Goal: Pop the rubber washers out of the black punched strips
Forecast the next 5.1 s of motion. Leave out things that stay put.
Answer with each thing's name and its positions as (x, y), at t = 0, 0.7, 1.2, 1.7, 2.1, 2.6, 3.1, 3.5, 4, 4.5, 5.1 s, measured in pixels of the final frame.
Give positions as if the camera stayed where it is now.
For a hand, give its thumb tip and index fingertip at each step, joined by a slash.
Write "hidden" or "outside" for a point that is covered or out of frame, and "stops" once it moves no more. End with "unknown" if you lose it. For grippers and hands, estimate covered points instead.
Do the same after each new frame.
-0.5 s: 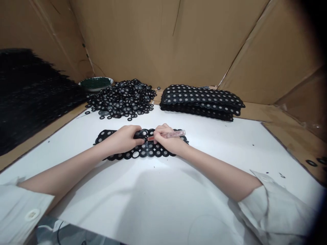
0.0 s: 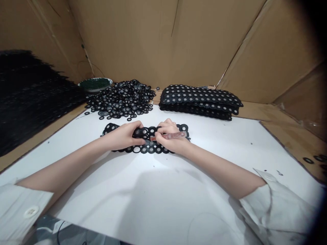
black punched rubber strip: (145, 140) (143, 141) (144, 136) (143, 135) (143, 135) (140, 138) (137, 143) (139, 143) (138, 144) (136, 146) (135, 147)
pink craft knife: (168, 136) (169, 140) (164, 150) (169, 140) (166, 144) (170, 138) (170, 134) (169, 138) (170, 132) (167, 139) (168, 143)
left hand: (145, 141)/(142, 136) (146, 145)/(139, 144) (144, 144)/(137, 146) (143, 142)/(144, 132) (144, 140)/(143, 128) (142, 143)/(141, 138) (145, 131)/(145, 132) (147, 130)/(146, 131) (146, 129)/(144, 130) (148, 139)/(140, 140) (147, 140)/(141, 141)
right hand: (157, 133)/(160, 144) (156, 138)/(159, 147) (154, 138)/(154, 138) (156, 136)/(156, 146) (154, 138)/(154, 145) (156, 132)/(155, 143) (160, 126)/(154, 133) (157, 130)/(157, 139) (159, 127)/(159, 140) (155, 136)/(160, 145) (154, 136)/(160, 147)

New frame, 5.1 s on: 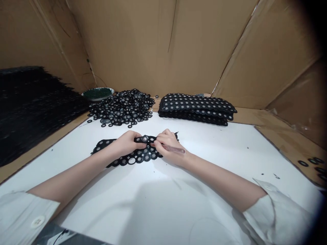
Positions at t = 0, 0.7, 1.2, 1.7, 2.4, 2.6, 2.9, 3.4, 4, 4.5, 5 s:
black punched rubber strip: (136, 152) (142, 154) (140, 154) (140, 153) (143, 147) (143, 147) (143, 146) (143, 147) (139, 150) (140, 153) (140, 154)
pink craft knife: (168, 148) (171, 139) (173, 141) (173, 142) (171, 142) (173, 140) (173, 146) (167, 151) (173, 140) (176, 137) (174, 141)
left hand: (148, 145)/(142, 147) (150, 147)/(146, 144) (149, 152)/(143, 151) (148, 152)/(143, 151) (148, 153)/(149, 148) (147, 154)/(149, 150) (147, 153)/(147, 148) (147, 150)/(145, 136) (146, 143)/(141, 146) (142, 152)/(147, 146) (148, 141)/(148, 143)
right hand: (155, 142)/(160, 152) (159, 137)/(162, 149) (161, 141)/(167, 152) (162, 143)/(166, 155) (158, 139)/(163, 149) (162, 139)/(167, 151) (160, 145)/(160, 155) (157, 147)/(160, 155) (162, 136)/(163, 148) (165, 131)/(160, 137) (161, 135)/(160, 144)

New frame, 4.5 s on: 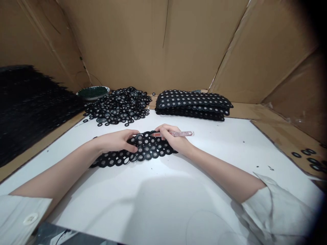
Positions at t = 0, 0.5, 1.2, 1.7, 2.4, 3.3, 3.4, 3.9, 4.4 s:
pink craft knife: (172, 134) (170, 137) stops
left hand: (138, 150)/(144, 144) (144, 139)/(144, 140) (145, 139)/(146, 139) (147, 144)/(148, 139) (145, 144)/(146, 138) (146, 149)/(142, 145) (145, 149)/(143, 145) (136, 151)/(143, 144) (135, 152)/(144, 146)
right hand: (160, 128)/(156, 134) (157, 132)/(156, 142) (156, 133)/(160, 143) (157, 137)/(159, 146) (155, 136)/(160, 147) (154, 137)/(157, 145) (154, 137)/(157, 145) (154, 136)/(156, 144) (153, 135)/(153, 143)

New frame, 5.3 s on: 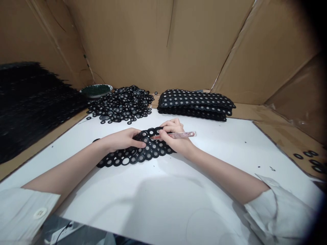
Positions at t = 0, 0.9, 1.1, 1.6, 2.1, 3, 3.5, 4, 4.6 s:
pink craft knife: (173, 135) (172, 133) (174, 132) (174, 137) (175, 138) (174, 140) (175, 136) (176, 137) (174, 143)
left hand: (148, 145)/(147, 145) (147, 138)/(151, 133) (148, 138)/(151, 135) (148, 139)/(152, 136) (149, 139)/(152, 138) (150, 143)/(150, 142) (151, 150)/(156, 143) (150, 148)/(156, 141) (150, 148)/(152, 144)
right hand: (160, 131)/(160, 141) (163, 128)/(162, 136) (163, 127)/(169, 135) (161, 133)/(165, 119) (160, 135)/(163, 121) (160, 137)/(163, 117) (161, 133)/(162, 121) (161, 136)/(162, 122) (160, 138)/(162, 120)

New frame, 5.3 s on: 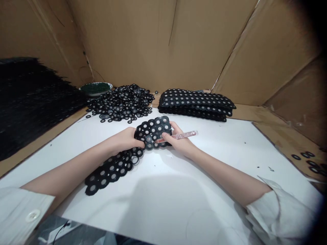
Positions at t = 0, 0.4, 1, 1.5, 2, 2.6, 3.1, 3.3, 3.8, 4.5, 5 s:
black punched rubber strip: (131, 154) (131, 154) (133, 160) (133, 155) (133, 157) (132, 157) (133, 156) (133, 157) (133, 156) (133, 158) (133, 167)
pink craft knife: (176, 137) (176, 139) (169, 152) (177, 134) (175, 147) (179, 134) (180, 134) (181, 137) (179, 132) (183, 138) (175, 150)
left hand: (145, 145)/(147, 143) (147, 145)/(149, 141) (153, 145)/(153, 139) (152, 141)/(152, 140) (154, 142)/(152, 143) (154, 137)/(152, 138) (155, 137)/(153, 139) (154, 137)/(153, 138) (154, 137)/(153, 139) (156, 137)/(155, 139) (158, 143)/(157, 143)
right hand: (163, 132)/(163, 124) (161, 134)/(162, 122) (159, 143)/(156, 122) (164, 129)/(164, 125) (159, 141)/(158, 126) (165, 130)/(166, 123) (170, 125)/(169, 123) (170, 128)/(169, 126) (168, 125)/(168, 127) (170, 130)/(170, 132) (159, 139)/(161, 124)

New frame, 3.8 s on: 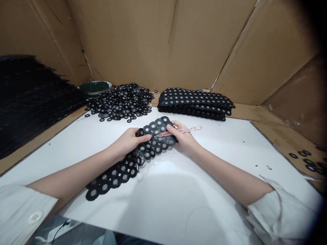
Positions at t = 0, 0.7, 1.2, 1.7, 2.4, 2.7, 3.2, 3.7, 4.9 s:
black punched rubber strip: (133, 155) (133, 157) (133, 166) (134, 161) (134, 161) (134, 161) (134, 161) (135, 161) (134, 165)
pink craft knife: (179, 131) (183, 137) (175, 149) (187, 133) (183, 128) (175, 131) (182, 132) (182, 131) (175, 139)
left hand: (154, 136)/(153, 138) (156, 137)/(156, 139) (159, 142)/(157, 142) (153, 133)/(149, 139) (155, 135)/(151, 141) (156, 135)/(154, 141) (154, 135)/(154, 139) (155, 135)/(155, 140) (157, 137)/(150, 143)
right hand: (168, 125)/(168, 126) (170, 129)/(170, 131) (159, 138)/(161, 123) (169, 126)/(177, 130) (186, 112)/(179, 128) (169, 125)/(175, 130) (171, 126)/(172, 138) (170, 127)/(165, 133) (161, 136)/(162, 141)

